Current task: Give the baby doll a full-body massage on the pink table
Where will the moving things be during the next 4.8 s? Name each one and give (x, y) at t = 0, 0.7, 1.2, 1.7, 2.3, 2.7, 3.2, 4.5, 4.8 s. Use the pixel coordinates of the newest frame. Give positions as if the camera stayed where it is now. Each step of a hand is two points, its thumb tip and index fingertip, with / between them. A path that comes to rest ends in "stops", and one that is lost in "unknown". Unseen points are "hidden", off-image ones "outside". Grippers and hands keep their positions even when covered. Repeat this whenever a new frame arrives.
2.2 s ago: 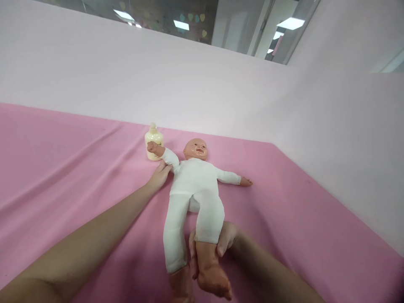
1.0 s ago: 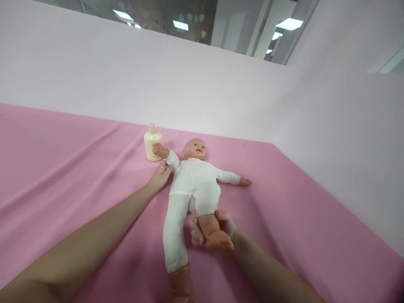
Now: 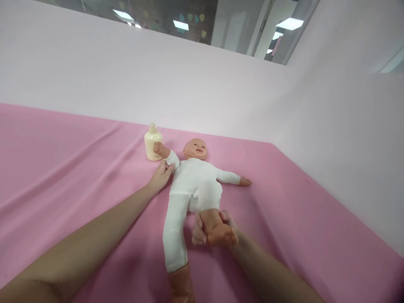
left hand: (174, 164)/(173, 162) (180, 171)/(186, 163) (170, 161)/(170, 155) (167, 159)/(168, 155) (182, 173)/(185, 164) (182, 173)/(186, 163) unknown
right hand: (218, 211)/(198, 226) (212, 195)/(200, 210) (220, 220)/(197, 233) (214, 272)/(191, 255) (209, 200)/(198, 205) (208, 199)/(198, 207) (222, 270)/(188, 262) (210, 195)/(200, 200) (215, 220)/(190, 220)

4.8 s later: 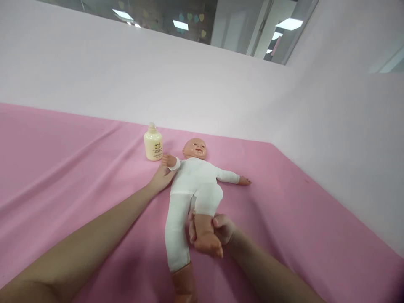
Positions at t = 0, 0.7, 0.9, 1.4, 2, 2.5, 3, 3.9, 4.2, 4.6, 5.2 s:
right hand: (215, 219)/(190, 219) (223, 276)/(190, 271) (216, 237)/(188, 235) (206, 197)/(201, 205) (220, 240)/(191, 235) (224, 271)/(189, 262) (210, 202)/(196, 206) (211, 207)/(191, 212) (214, 237)/(190, 240) (219, 262)/(184, 263) (209, 192)/(198, 203)

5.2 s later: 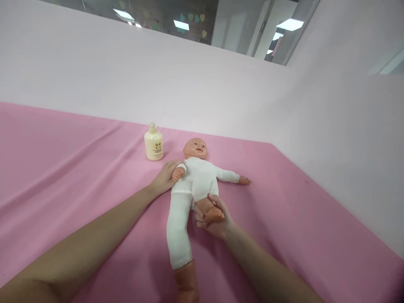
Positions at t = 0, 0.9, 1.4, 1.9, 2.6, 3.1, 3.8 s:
left hand: (184, 175)/(185, 165) (176, 165)/(178, 163) (174, 168)/(173, 162) (176, 165)/(175, 161) (177, 166)/(178, 163) (175, 171)/(174, 171) (178, 173)/(177, 171)
right hand: (208, 192)/(197, 203) (211, 198)/(192, 211) (224, 192)/(195, 220) (224, 190)/(196, 223) (213, 220)/(201, 230) unknown

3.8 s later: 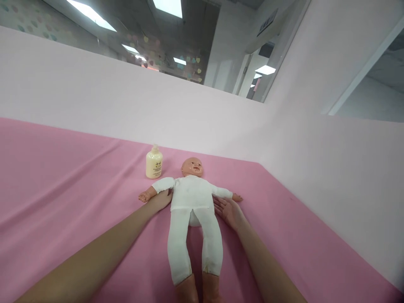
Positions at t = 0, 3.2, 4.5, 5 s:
left hand: (175, 191)/(173, 190) (184, 241)/(179, 268) (183, 290)/(189, 272) (168, 228)/(185, 241)
right hand: (221, 197)/(214, 195) (212, 188)/(215, 179) unknown

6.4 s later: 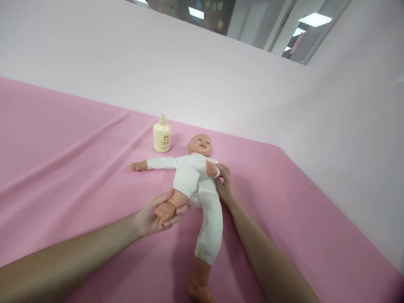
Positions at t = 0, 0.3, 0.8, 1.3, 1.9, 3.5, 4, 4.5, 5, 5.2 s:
left hand: (176, 189)/(179, 204) (176, 189)/(182, 205) (167, 253)/(190, 255) (161, 206)/(168, 231) (175, 191)/(183, 210) (171, 194)/(184, 223) (157, 263)/(182, 268) (164, 202)/(179, 224) (177, 190)/(186, 202) (178, 190)/(187, 203)
right hand: (215, 173)/(213, 165) (215, 175)/(212, 166) (231, 167)/(231, 162) (226, 168)/(228, 160) (215, 175)/(212, 167) (216, 174)/(215, 165) (231, 168)/(232, 163) (223, 168)/(222, 162) (215, 176)/(210, 167) (215, 176)/(209, 167)

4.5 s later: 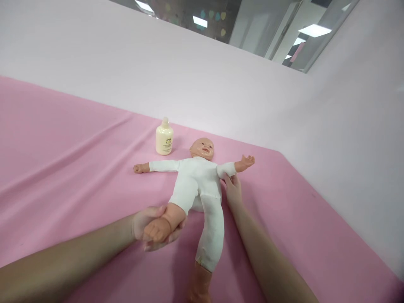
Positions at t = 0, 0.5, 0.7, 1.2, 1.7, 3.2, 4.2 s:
left hand: (166, 206)/(180, 228) (179, 194)/(187, 206) (179, 193)/(188, 207) (162, 253)/(185, 260) (166, 201)/(180, 217) (163, 249)/(185, 255) (170, 236)/(188, 253)
right hand: (224, 172)/(224, 166) (216, 180)/(211, 171) (216, 180)/(211, 171) (227, 173)/(228, 167) (225, 173)/(225, 167) (231, 172)/(229, 169) (234, 172)/(255, 168)

